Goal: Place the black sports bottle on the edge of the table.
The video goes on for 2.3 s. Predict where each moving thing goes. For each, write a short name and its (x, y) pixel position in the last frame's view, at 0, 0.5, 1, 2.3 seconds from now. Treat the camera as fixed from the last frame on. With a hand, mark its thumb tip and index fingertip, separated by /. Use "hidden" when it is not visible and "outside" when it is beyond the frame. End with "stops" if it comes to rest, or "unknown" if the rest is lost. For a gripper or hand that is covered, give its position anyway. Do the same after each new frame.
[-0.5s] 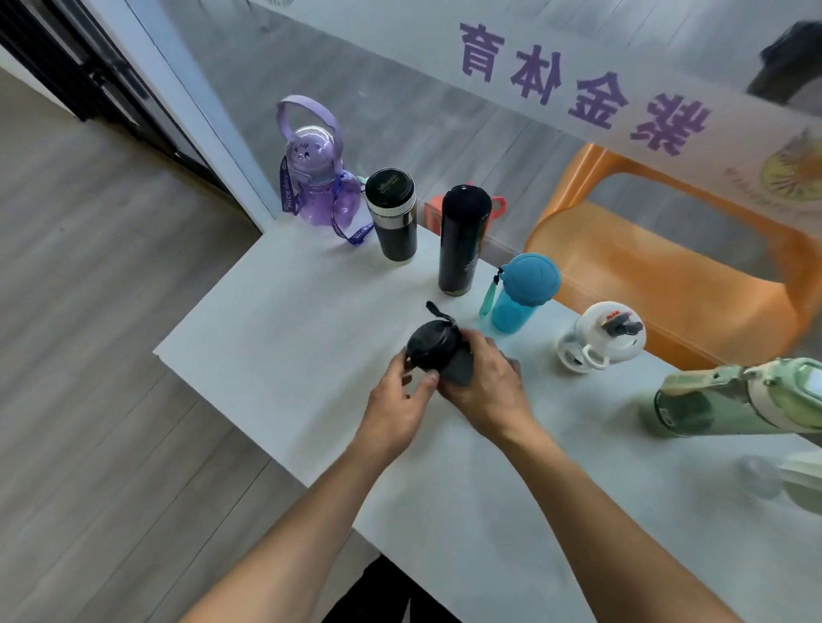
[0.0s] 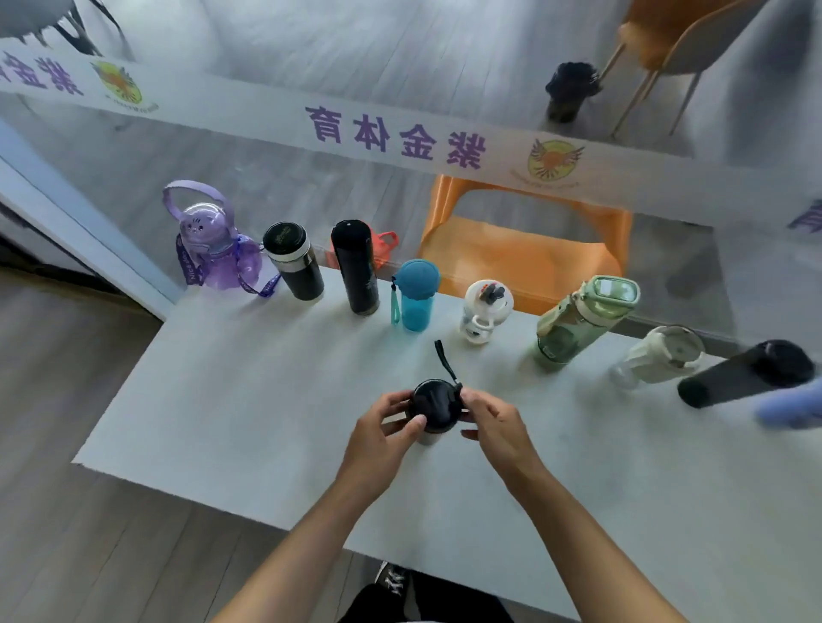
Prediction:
black sports bottle with wrist strap: (434, 409) (565, 456) outside outside
left hand: (424, 422)/(421, 396) (548, 460)/(542, 425) outside outside
right hand: (465, 401)/(451, 397) (589, 468)/(589, 455) outside outside

